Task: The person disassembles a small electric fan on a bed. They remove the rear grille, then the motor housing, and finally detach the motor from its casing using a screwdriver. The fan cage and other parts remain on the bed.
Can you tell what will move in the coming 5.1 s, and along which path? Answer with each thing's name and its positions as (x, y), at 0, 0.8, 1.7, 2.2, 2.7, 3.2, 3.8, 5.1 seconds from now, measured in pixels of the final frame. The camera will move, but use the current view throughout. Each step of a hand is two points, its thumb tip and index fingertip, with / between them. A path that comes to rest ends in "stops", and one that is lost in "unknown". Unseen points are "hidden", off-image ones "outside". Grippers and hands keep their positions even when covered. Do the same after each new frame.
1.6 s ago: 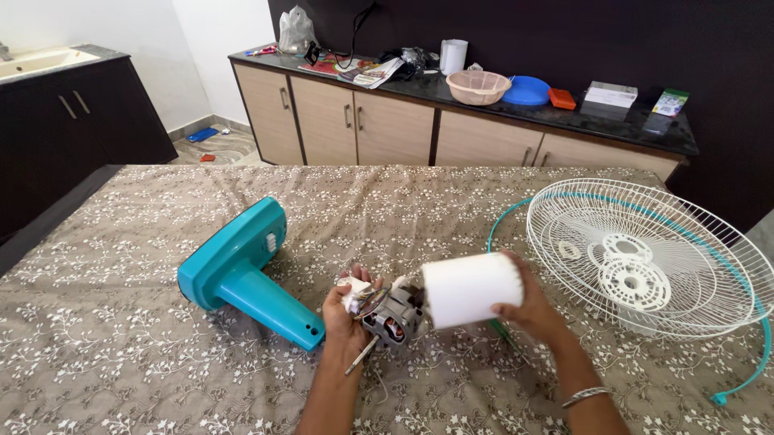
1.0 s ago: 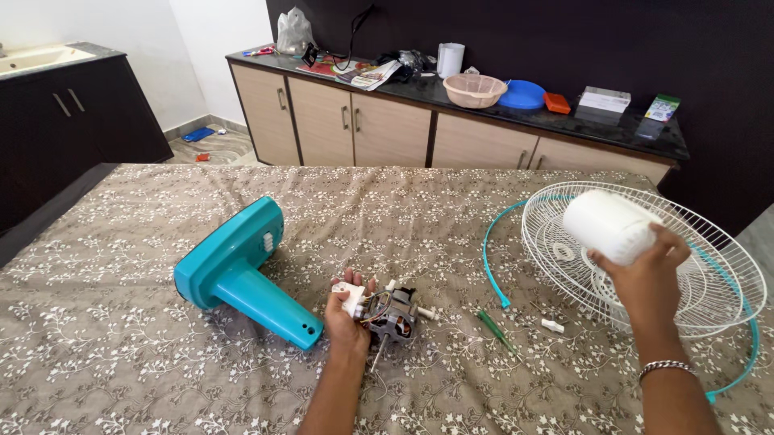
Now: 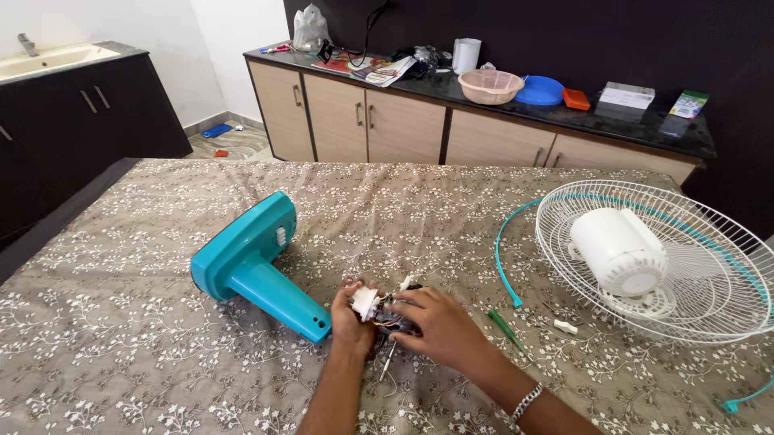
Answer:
left hand: (354, 288)/(360, 282) (367, 296)/(364, 277) (372, 287)/(362, 276) (404, 284)/(395, 269) (412, 280)/(402, 259) (407, 283)/(400, 279) (407, 282)/(400, 284) (406, 282)/(396, 285)
right hand: (392, 336)/(392, 309) (456, 247)/(435, 247) (440, 310)/(453, 308) (442, 310)/(448, 303) (444, 320)/(447, 308) (444, 318)/(453, 321) (448, 314)/(450, 325) (442, 328)/(452, 315)

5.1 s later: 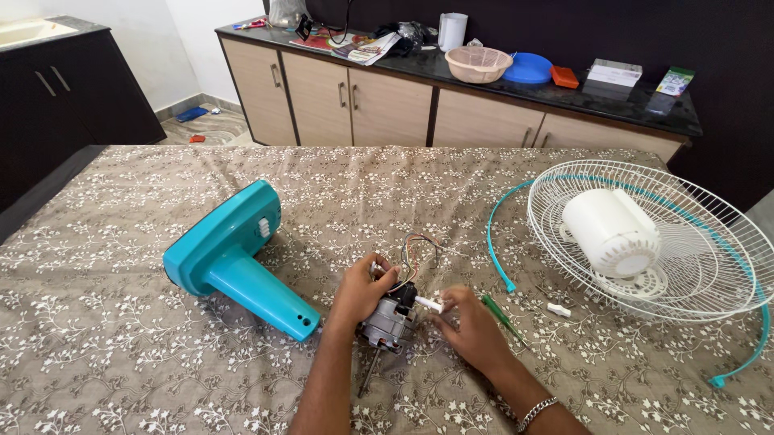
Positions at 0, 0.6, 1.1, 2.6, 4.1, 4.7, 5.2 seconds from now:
right hand: (436, 317)/(445, 304) (435, 317)/(441, 308) (437, 313)/(445, 312) (432, 317)/(441, 307) (441, 305)/(442, 306) (438, 309)/(445, 306) (445, 305)/(451, 319)

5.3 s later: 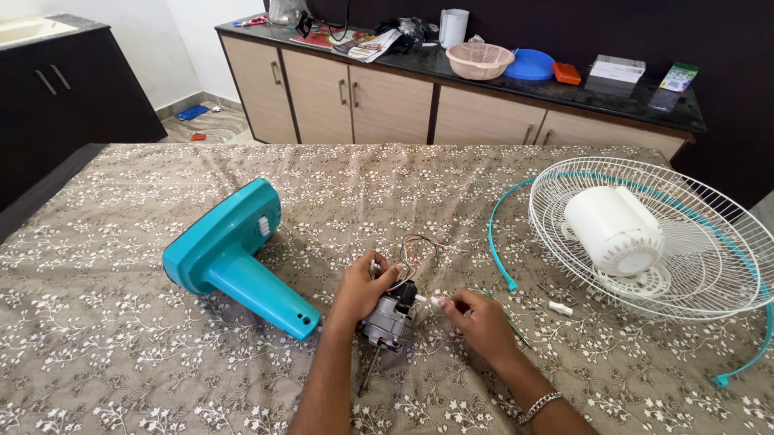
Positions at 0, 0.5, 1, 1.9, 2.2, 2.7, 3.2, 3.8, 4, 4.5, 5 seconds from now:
metal fan motor with wires: (388, 318) (393, 316) (391, 314) (386, 312) (395, 314) (396, 307) (414, 291) stops
small white plastic knob: (440, 301) (538, 282) (542, 289) (537, 296) stops
green screwdriver: (514, 329) (514, 329) (514, 329) (471, 291) (442, 297) (445, 300) (465, 296) (463, 299) (465, 296) (473, 283) (466, 317)
left hand: (398, 269)/(383, 274) (396, 263)/(383, 266) (374, 252)/(360, 249) (355, 272)/(332, 269) (402, 305)/(362, 283) (415, 345)/(379, 280) (402, 323)/(415, 263) (435, 310)/(420, 273) (437, 303)/(429, 268) (436, 303)/(430, 270) (439, 301)/(436, 282)
right hand: (445, 305)/(453, 313) (531, 289)/(537, 281) (526, 291)/(539, 286) (470, 277)/(463, 287) (439, 285)/(425, 296) (426, 294)/(431, 299) (442, 294)/(445, 298) (441, 295)/(444, 299) (451, 293)/(445, 299) (480, 281)/(475, 286) (468, 305)/(454, 305)

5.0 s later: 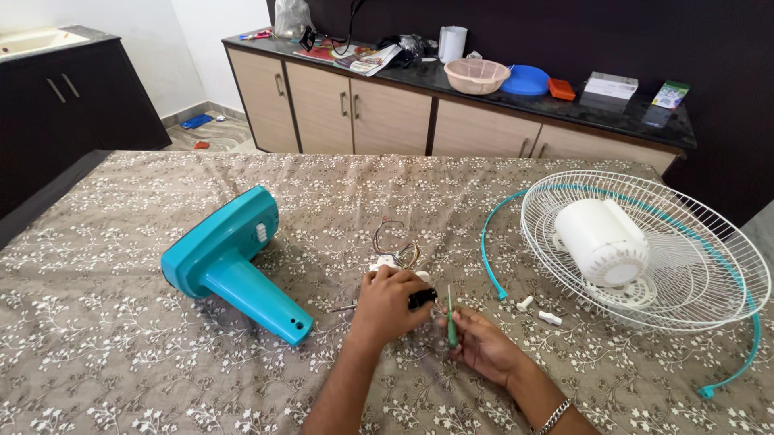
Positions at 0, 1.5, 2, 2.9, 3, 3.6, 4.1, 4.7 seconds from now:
green screwdriver: (451, 321) (446, 307) (445, 306) (456, 325) (456, 325) (446, 308) stops
left hand: (429, 307)/(426, 289) (425, 290)/(425, 283) (425, 289)/(425, 278) (427, 293)/(425, 284) (428, 293)/(426, 284) (430, 293)/(427, 283) (433, 292)/(436, 287) (427, 286)/(429, 285)

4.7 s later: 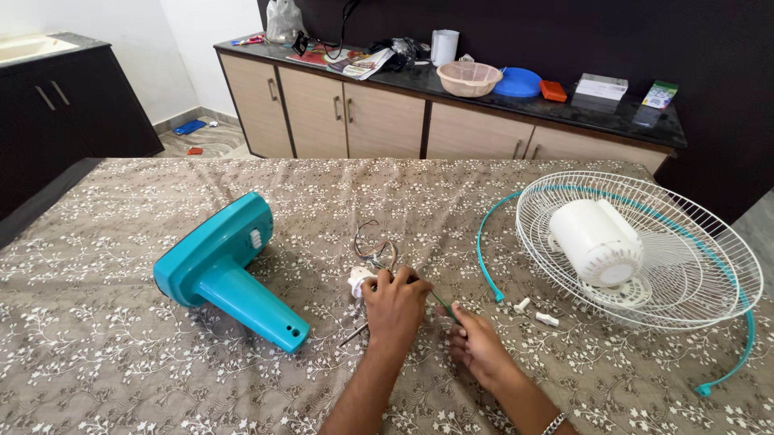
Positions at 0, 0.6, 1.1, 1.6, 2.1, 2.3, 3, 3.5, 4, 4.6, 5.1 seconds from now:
green screwdriver: (447, 309) (447, 311) (445, 310) (448, 318) (448, 314) (450, 314) (450, 329) (441, 312) (441, 306) (441, 304) (445, 310)
left hand: (425, 290)/(428, 289) (428, 295)/(425, 268) (429, 297)/(424, 285) stops
right hand: (458, 307)/(438, 312) (449, 315)/(449, 318) (451, 312)/(446, 319) (444, 318)/(440, 316) (449, 320)/(443, 321) (451, 320)/(447, 316) (449, 316)/(433, 324) (446, 314)/(431, 320) (448, 304)/(435, 320) stops

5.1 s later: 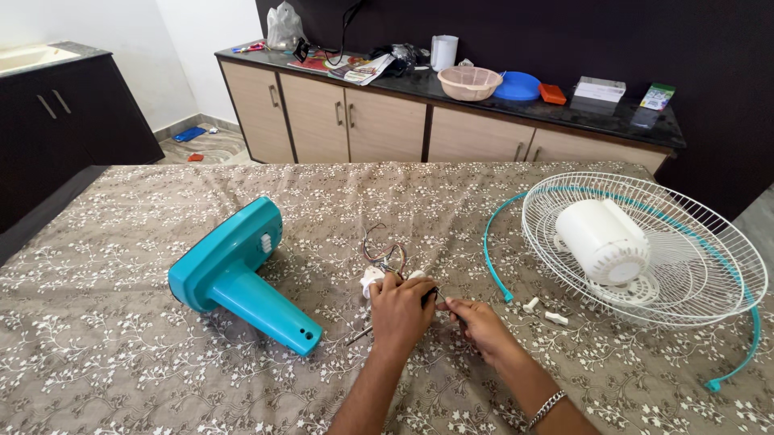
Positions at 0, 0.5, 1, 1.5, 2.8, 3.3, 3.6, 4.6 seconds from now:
green screwdriver: (452, 311) (445, 299) (443, 295) (450, 305) (448, 301) (454, 304) (449, 302) (457, 302)
right hand: (451, 301)/(438, 311) (449, 300)/(445, 313) (445, 303)/(449, 294) (446, 303)/(439, 316) (447, 299)/(448, 314) (447, 303)/(449, 293) (448, 300)/(447, 314) (446, 297)/(443, 297)

